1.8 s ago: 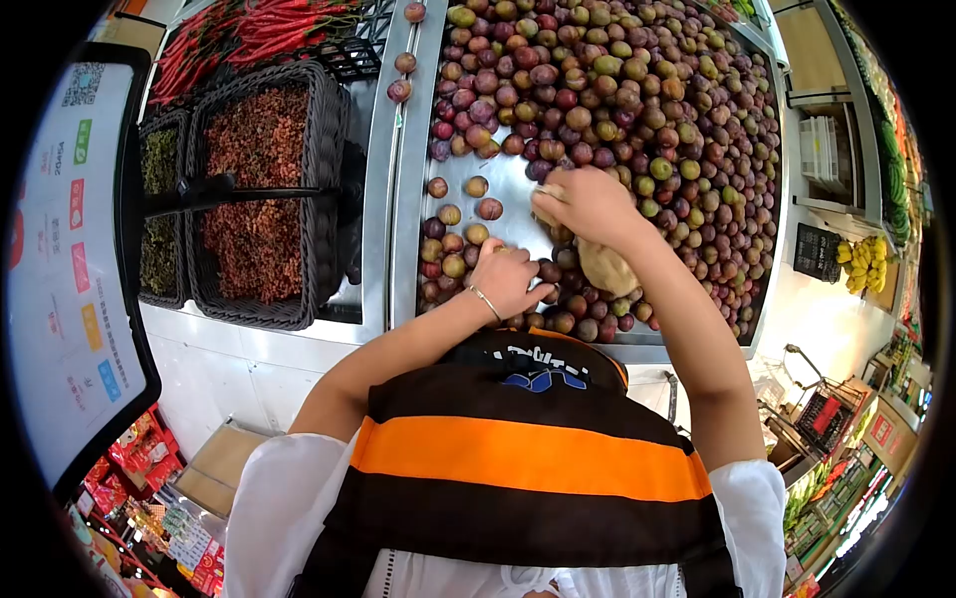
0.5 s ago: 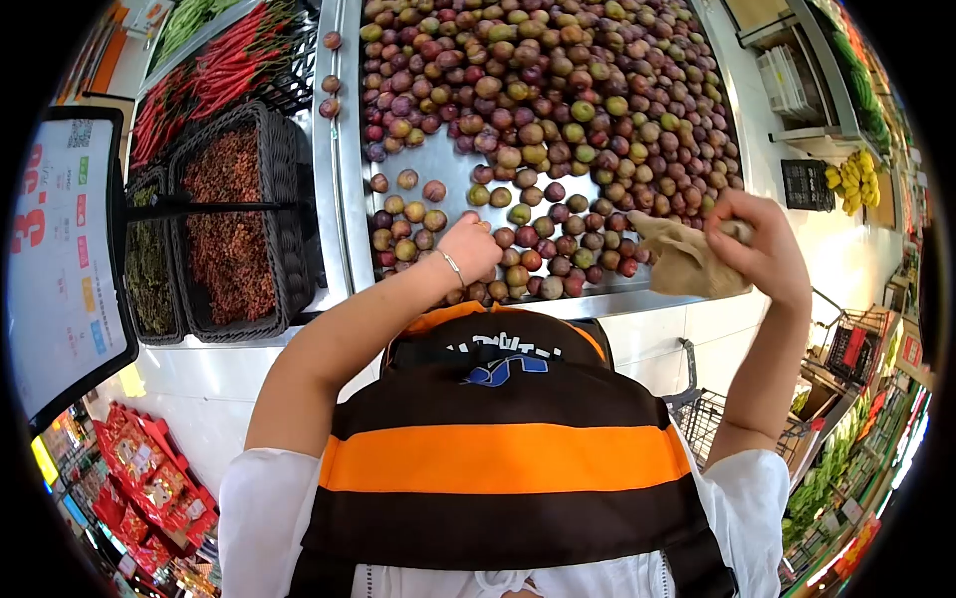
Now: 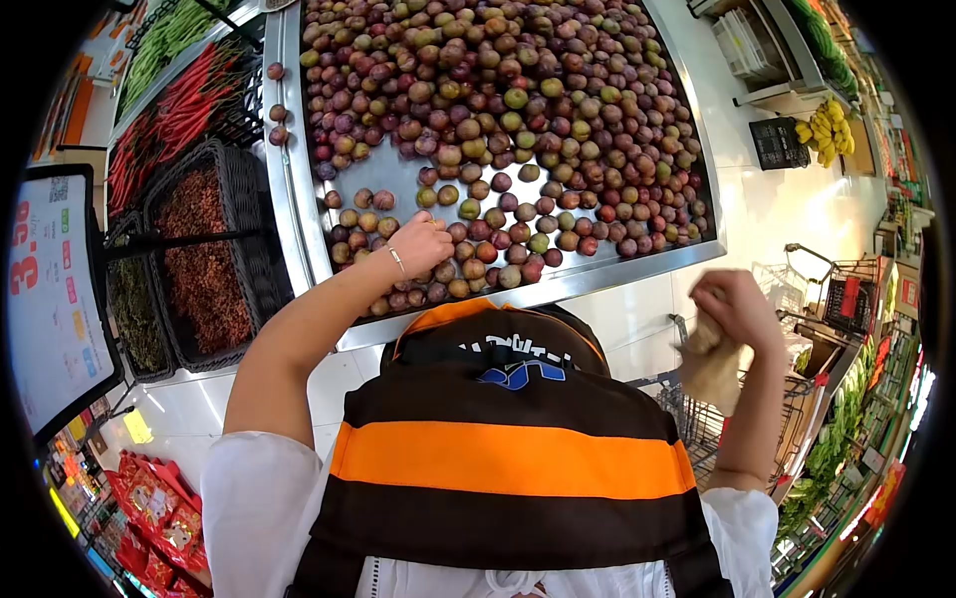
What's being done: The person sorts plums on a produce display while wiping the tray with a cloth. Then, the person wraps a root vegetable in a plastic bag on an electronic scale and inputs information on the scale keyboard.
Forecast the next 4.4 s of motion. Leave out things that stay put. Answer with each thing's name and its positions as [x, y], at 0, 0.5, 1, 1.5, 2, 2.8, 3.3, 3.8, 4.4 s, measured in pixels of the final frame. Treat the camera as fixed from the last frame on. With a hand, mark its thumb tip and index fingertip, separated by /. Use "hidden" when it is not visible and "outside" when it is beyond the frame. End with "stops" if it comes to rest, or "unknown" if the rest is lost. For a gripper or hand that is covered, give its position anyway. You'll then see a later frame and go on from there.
beige wiping cloth: [710, 363] [705, 308] [664, 245] [635, 222] [627, 191] stops
left hand: [441, 257]/[436, 258] [367, 359]/[357, 365] [479, 198]/[478, 155] [415, 217]/[407, 181] [425, 189]/[422, 168] [356, 154]/[354, 141] [368, 170]/[363, 150] [383, 141]/[384, 116] [425, 214]/[417, 193]
right hand: [698, 298]/[699, 294] [718, 283]/[717, 273] [647, 165]/[653, 162] [629, 182]/[631, 176] [533, 171]/[534, 143] [470, 154]/[468, 130] [423, 186]/[418, 149] [461, 173]/[457, 146] [469, 187]/[474, 167]

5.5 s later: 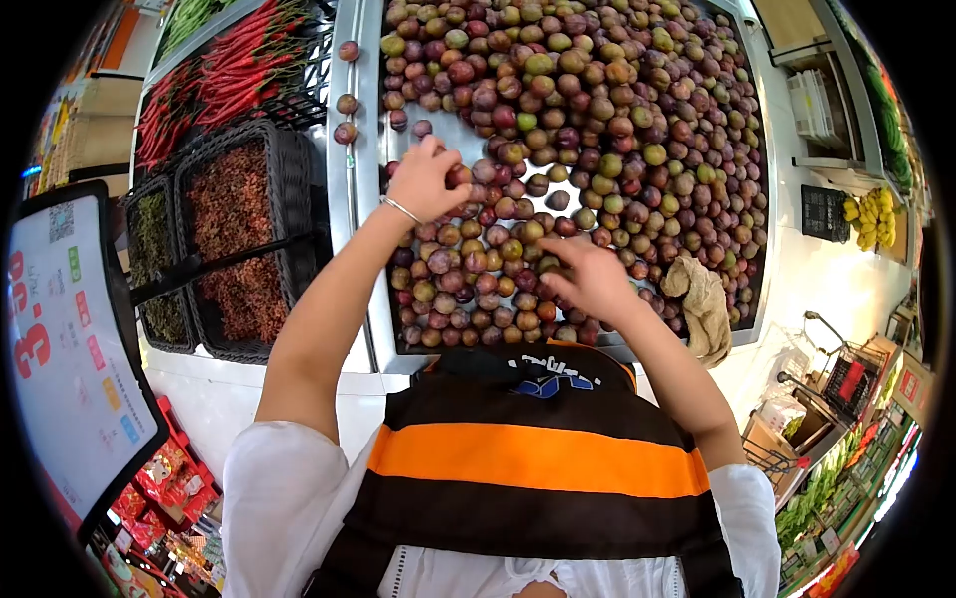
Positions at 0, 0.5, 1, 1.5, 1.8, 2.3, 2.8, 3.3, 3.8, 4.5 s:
left hand: [463, 189]/[453, 168] [461, 172]/[448, 136] [483, 123]/[460, 97] [487, 217]/[481, 187] [495, 130]/[490, 96] [524, 163]/[516, 111] [476, 105]/[475, 91] [476, 122]/[466, 107] [448, 97]/[442, 80] [385, 137]/[392, 127]
right hand: [552, 278]/[544, 242] [554, 171]/[569, 143] [520, 205]/[525, 156] [559, 241]/[552, 205] [591, 185]/[604, 154] [565, 164]/[594, 133] [536, 205]/[536, 167] [513, 131]/[507, 99] [518, 192]/[510, 171] [459, 242]/[449, 210]

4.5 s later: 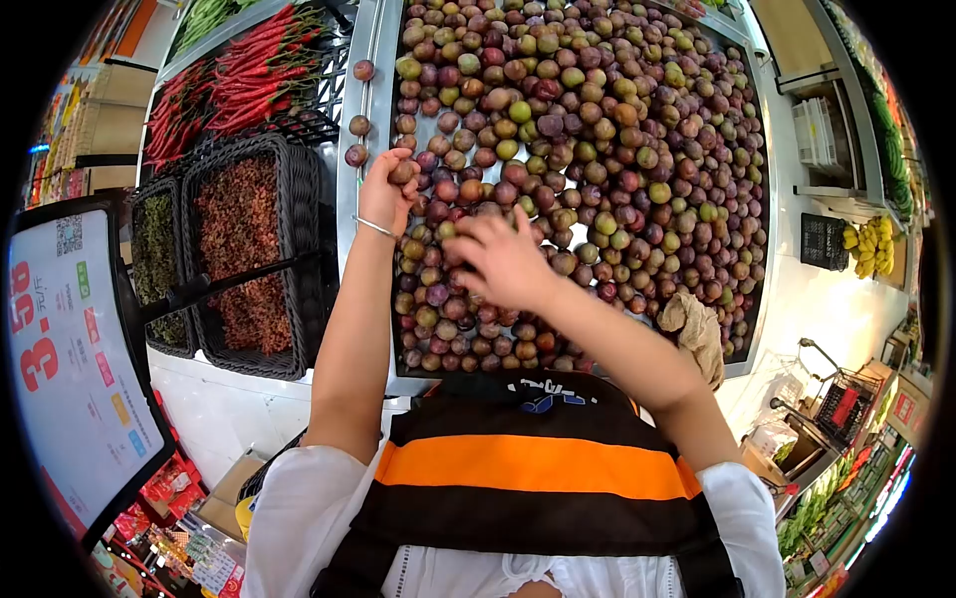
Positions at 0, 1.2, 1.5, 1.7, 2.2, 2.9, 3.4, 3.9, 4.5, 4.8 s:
left hand: [397, 163]/[404, 153] [519, 165]/[510, 139] [573, 184]/[573, 156] [584, 208]/[591, 167] [557, 230]/[563, 206] [468, 270]/[459, 239] [477, 336]/[466, 318] [495, 365]/[489, 358] [492, 366]/[475, 351] [494, 335]/[480, 323]
right hand: [465, 274]/[457, 242] [599, 187]/[610, 164] [628, 163]/[662, 134] [621, 162]/[655, 135] [578, 239]/[599, 201] [609, 197]/[627, 174] [604, 179]/[614, 152] [599, 199]/[610, 179] [567, 249]/[574, 222] [573, 252]/[581, 224]

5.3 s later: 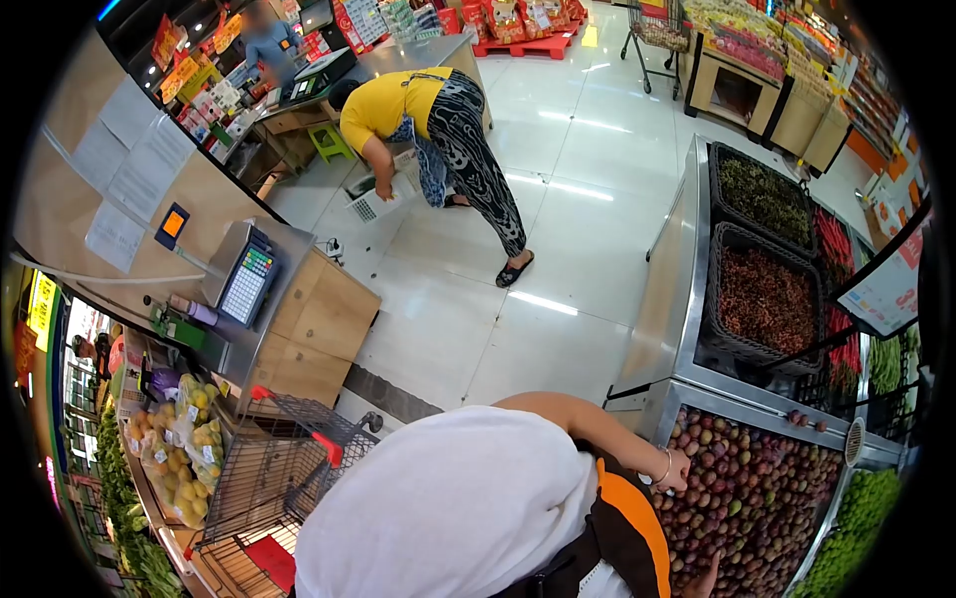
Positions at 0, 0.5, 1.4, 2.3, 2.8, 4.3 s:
left hand: [681, 490]/[675, 482] [678, 492]/[677, 485] [685, 484]/[692, 472] [667, 494]/[661, 494] [617, 399]/[614, 398] [572, 139]/[565, 150]
right hand: [721, 544]/[716, 547] [718, 545]/[715, 547] [702, 514]/[715, 520] [702, 517]/[709, 523] [708, 517]/[717, 520] [656, 143]/[654, 144]

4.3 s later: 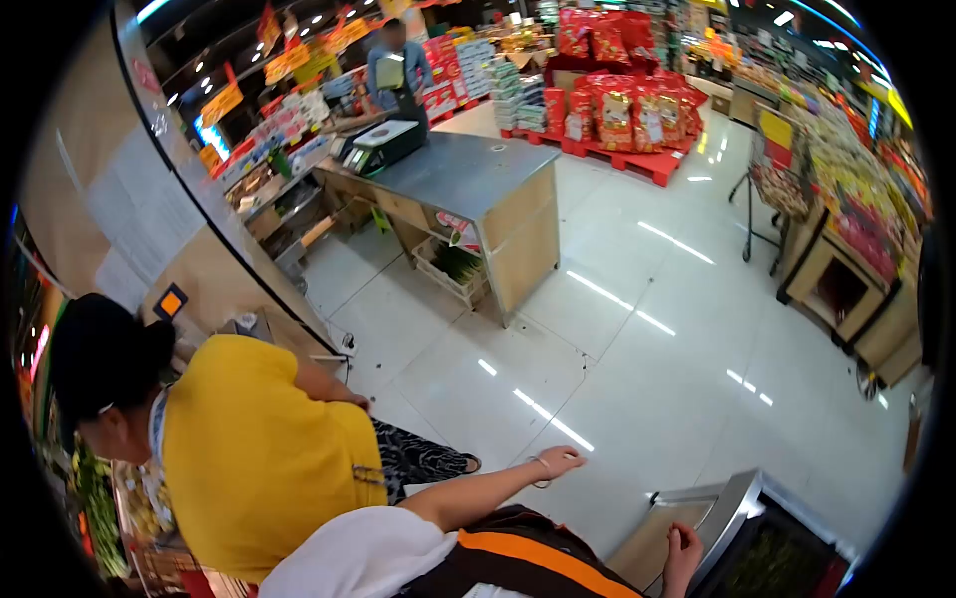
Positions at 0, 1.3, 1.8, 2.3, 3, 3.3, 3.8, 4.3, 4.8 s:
left hand: [585, 461]/[576, 458] [376, 326]/[375, 345] [319, 294]/[324, 301] [290, 229]/[284, 240] [271, 200]/[272, 202] [275, 189]/[271, 190] [253, 200]/[249, 205] [249, 188]/[255, 185] [255, 194]/[256, 202]
right hand: [676, 533]/[675, 528] [368, 210]/[370, 210] [321, 210]/[323, 213] [304, 187]/[306, 188] [293, 177]/[295, 179] [305, 172]/[307, 174] [302, 167]/[302, 168] [266, 180]/[267, 187] [256, 170]/[256, 172]

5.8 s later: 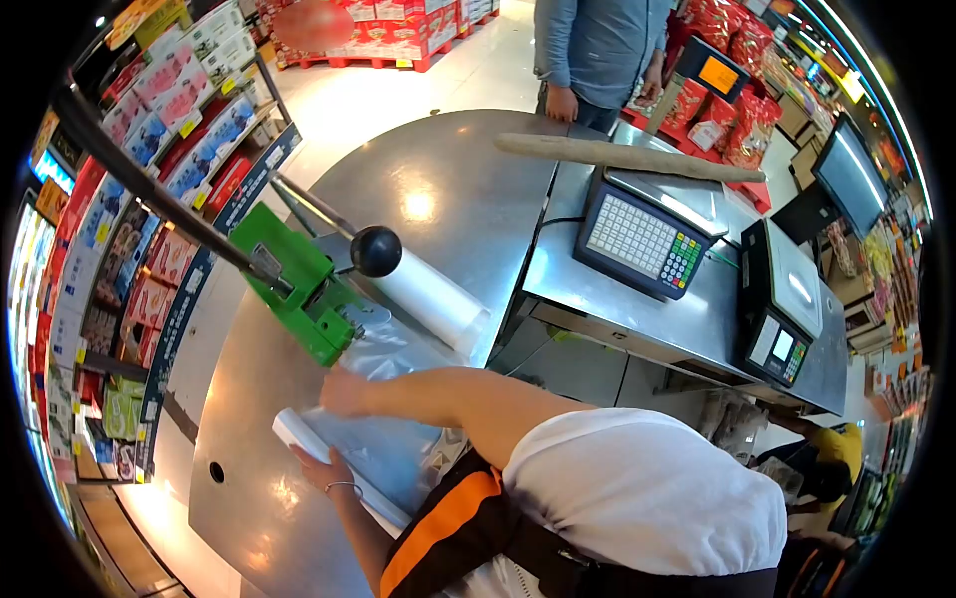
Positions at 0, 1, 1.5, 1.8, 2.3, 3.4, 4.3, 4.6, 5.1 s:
clear plastic bag: [391, 419] [704, 310] [801, 321] [830, 270] [803, 297] [807, 282] [787, 302] stops
long brown yam root: [630, 157] [630, 157] [630, 157] [630, 157] [640, 163] [685, 194] [771, 276] [768, 275] [759, 274]
left hand: [333, 453]/[288, 445] [556, 353]/[526, 323] [772, 274]/[767, 273] [835, 208]/[833, 203] [718, 189]/[717, 161] [697, 192]/[689, 172] [816, 293]/[815, 278] [812, 293]/[811, 279] [805, 294]/[803, 276]
right hand: [336, 405]/[341, 404] [731, 346]/[727, 349] [836, 324]/[830, 320] [837, 298]/[833, 301] [833, 329]/[829, 334] [807, 338]/[816, 334] [792, 388]/[794, 386] [790, 395]/[792, 391] [800, 385]/[798, 382]

